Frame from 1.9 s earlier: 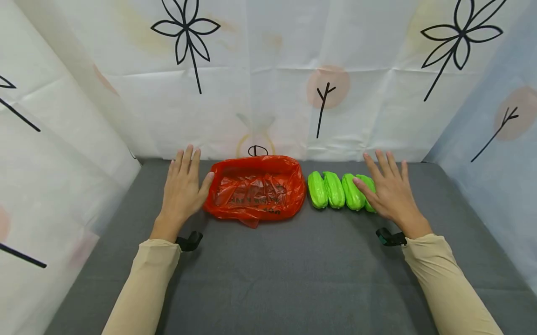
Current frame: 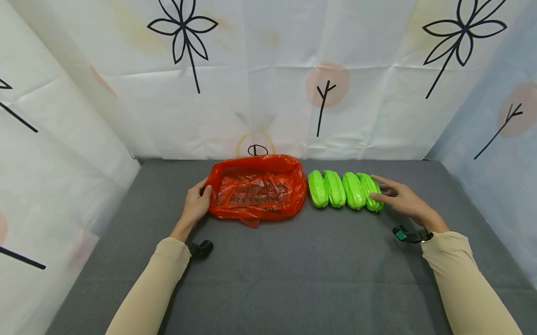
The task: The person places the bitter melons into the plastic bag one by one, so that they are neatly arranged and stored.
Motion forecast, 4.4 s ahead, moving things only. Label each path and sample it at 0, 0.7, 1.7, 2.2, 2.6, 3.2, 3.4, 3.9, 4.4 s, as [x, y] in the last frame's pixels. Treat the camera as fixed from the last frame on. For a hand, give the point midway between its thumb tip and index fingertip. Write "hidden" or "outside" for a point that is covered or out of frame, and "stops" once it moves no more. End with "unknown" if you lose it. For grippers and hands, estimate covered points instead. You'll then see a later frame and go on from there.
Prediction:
green bitter melon: [370, 192] [372, 191] [353, 174] [304, 172] [273, 174] [245, 183] [239, 185] [234, 187] [230, 186]
right hand: [371, 184] [368, 184] [351, 169] [301, 168] [268, 169] [238, 178] [232, 180] [226, 180] [220, 181]

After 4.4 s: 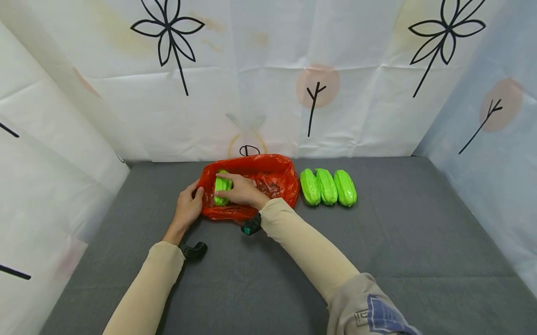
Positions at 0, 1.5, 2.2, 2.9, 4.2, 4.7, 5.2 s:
green bitter melon: [345, 188] [345, 188] [345, 188] [345, 188] [341, 179] [311, 177] [277, 179]
right hand: [212, 184] [259, 171] [320, 165] [347, 175] [340, 171] [309, 170] [274, 172]

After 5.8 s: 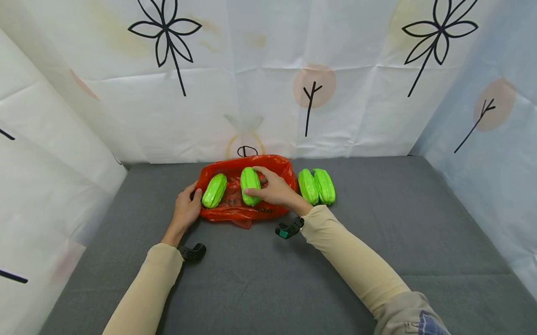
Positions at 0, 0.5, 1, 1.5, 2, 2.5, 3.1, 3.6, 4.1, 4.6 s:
green bitter melon: [251, 186] [239, 188] [235, 190] stops
right hand: [246, 179] [235, 182] [229, 184] [229, 182] [235, 179] [254, 172] [283, 167] [308, 164] [325, 166] [324, 177]

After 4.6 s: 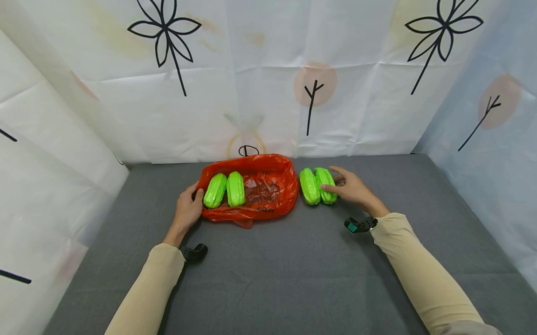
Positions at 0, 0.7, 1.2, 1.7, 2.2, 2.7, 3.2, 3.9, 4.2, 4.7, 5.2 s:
green bitter melon: [326, 186] [329, 183] [322, 176] [300, 176] [276, 178] [260, 184] [255, 189] stops
right hand: [326, 176] [327, 174] [320, 166] [296, 167] [273, 169] [256, 176] [251, 181] [250, 181] [254, 177] [270, 169] [292, 166]

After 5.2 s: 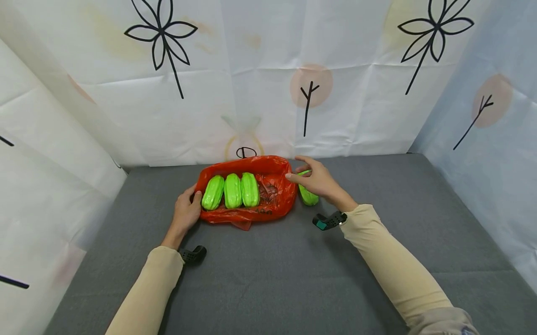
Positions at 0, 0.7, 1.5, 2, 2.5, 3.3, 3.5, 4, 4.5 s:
green bitter melon: [308, 188] [308, 188] [307, 187] [308, 187] [301, 180] [273, 182] [269, 185] stops
right hand: [289, 166] [310, 168] [303, 179] [304, 179] [296, 172] [267, 173] [263, 177] stops

